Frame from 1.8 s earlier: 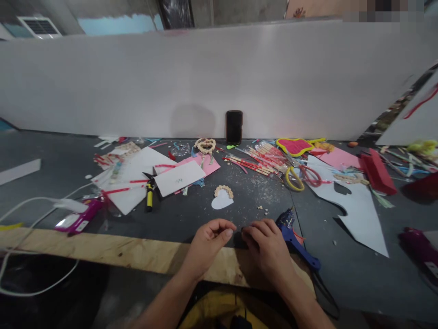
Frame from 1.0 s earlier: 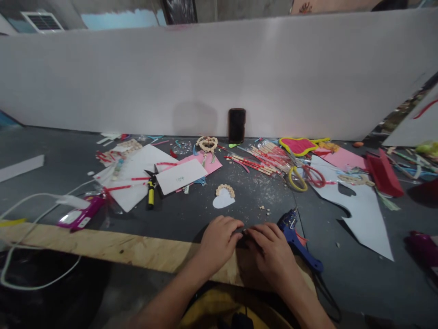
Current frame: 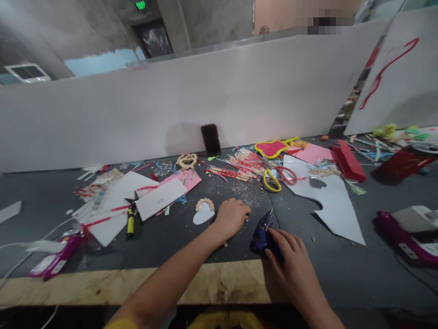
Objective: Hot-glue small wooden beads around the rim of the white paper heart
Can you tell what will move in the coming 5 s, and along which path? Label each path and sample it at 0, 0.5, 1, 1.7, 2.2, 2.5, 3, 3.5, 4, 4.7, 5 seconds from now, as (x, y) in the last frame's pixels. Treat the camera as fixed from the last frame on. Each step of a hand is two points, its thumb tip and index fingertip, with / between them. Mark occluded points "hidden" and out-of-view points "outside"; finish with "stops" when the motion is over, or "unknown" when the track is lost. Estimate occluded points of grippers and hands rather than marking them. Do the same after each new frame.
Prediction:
blue hot glue gun: (266, 238) (281, 233) (267, 243) (265, 246) (265, 246) (267, 246) (279, 224) (273, 228) stops
small wooden bead: hidden (241, 217) (230, 225) (228, 228) (228, 228) (229, 228) (210, 234) (209, 246) (213, 248) (223, 249) hidden
left hand: (246, 217)/(249, 217) (238, 215)/(243, 216) (231, 225)/(231, 221) (229, 227)/(228, 225) (228, 227)/(228, 225) (229, 228)/(227, 226) (210, 232)/(209, 231) (208, 245)/(208, 243) (213, 246)/(213, 246) (223, 248)/(224, 249) (224, 252)/(227, 251)
right hand: (270, 247)/(268, 230) (282, 243)/(282, 225) (267, 255)/(268, 226) (263, 259)/(264, 230) (265, 257)/(266, 230) (264, 259)/(264, 231) (278, 232)/(282, 209) (228, 240)/(220, 233) (224, 245)/(225, 238) (225, 249)/(230, 249) (226, 253)/(229, 252)

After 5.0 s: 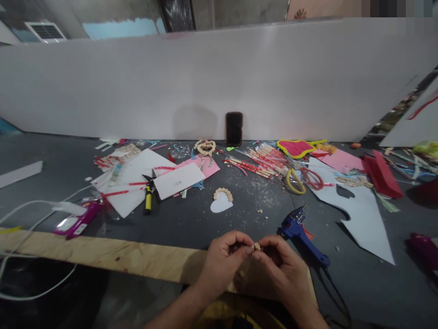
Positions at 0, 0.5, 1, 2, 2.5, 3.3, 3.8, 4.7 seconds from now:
left hand: (251, 247)/(254, 248) (252, 246)/(254, 248) (250, 249)/(253, 253) (253, 252)/(255, 255) (252, 248)/(255, 254) (257, 252)/(256, 255) (256, 250)/(255, 255) (243, 241)/(248, 244)
right hand: (256, 249)/(257, 249) (260, 250)/(257, 248) (260, 252)/(257, 254) (260, 255)/(257, 257) (260, 254)/(258, 255) (262, 259)/(258, 257) (262, 258)/(258, 245) (258, 253)/(255, 250)

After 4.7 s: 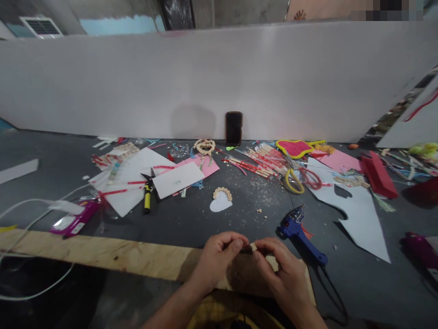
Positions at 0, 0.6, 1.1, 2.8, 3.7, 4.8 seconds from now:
blue hot glue gun: (298, 232) (298, 232) (298, 232) (313, 237) (314, 236) (283, 241)
small cluster of wooden beads: (253, 247) (247, 238) stops
small wooden bead: (258, 210) (258, 210) (258, 210) hidden hidden (247, 220)
left hand: (243, 239)/(247, 243) (207, 214)/(208, 206) (254, 215)/(258, 212) (263, 210)/(262, 213) (267, 217)/(267, 220) (249, 220)/(246, 217)
right hand: (257, 251)/(254, 248) (252, 239)/(248, 239) (270, 247)/(262, 237) (308, 243)/(303, 237) (314, 243)/(310, 231) (289, 252)/(287, 230)

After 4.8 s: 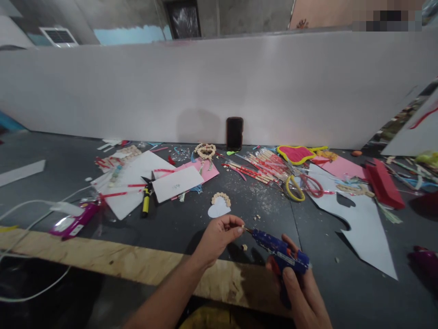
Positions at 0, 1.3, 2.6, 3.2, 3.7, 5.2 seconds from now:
blue hot glue gun: (281, 251) (282, 254) (290, 241) stops
small cluster of wooden beads: (244, 247) (244, 247) (244, 247) (245, 249) (248, 251) (251, 261)
small wooden bead: (244, 228) (245, 231) (234, 243) (241, 248) hidden hidden
left hand: (246, 229)/(243, 225) (247, 231)/(244, 227) (234, 244)/(235, 242) (238, 248)/(242, 247) (241, 252)/(249, 248) (251, 259)/(253, 265)
right hand: (287, 264)/(286, 239) (287, 266)/(286, 242) (259, 252)/(251, 243) (248, 251)/(245, 253) (252, 256)/(249, 255) (258, 264)/(251, 259)

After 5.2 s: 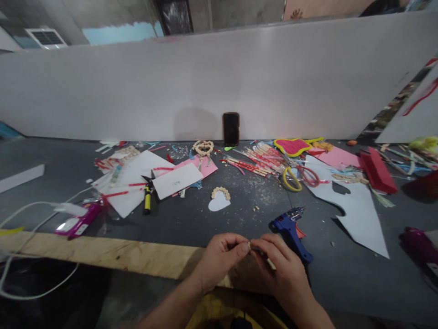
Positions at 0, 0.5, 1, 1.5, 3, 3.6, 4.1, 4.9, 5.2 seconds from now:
left hand: (250, 245)/(253, 251) (252, 246)/(252, 255) (251, 248)/(248, 252) (249, 244)/(249, 253) (253, 247)/(250, 255) (253, 252)/(252, 251) (249, 251)/(249, 252) (247, 254)/(246, 248) (246, 246)/(246, 250)

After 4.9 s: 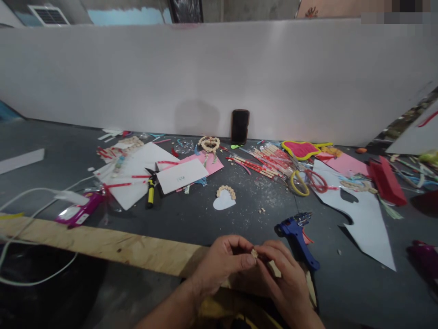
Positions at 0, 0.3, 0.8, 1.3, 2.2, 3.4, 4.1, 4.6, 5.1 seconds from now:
small cluster of wooden beads: (254, 254) (255, 256) (254, 253) (256, 255) (258, 257) (257, 253) (259, 257) stops
left hand: (257, 259)/(254, 252) (256, 251)/(254, 254) (258, 255)/(256, 256) (259, 256)/(259, 256) (258, 258)/(256, 258) (256, 253)/(259, 257) (261, 256)/(255, 260) (261, 261)/(256, 263) (261, 257)/(260, 262)
right hand: (261, 257)/(255, 251) (259, 259)/(254, 253) (262, 257)/(256, 242) (262, 259)/(255, 248) (261, 260)/(254, 250) (264, 258)/(260, 252) (263, 263)/(259, 246) (263, 263)/(256, 258) (262, 260)/(254, 248)

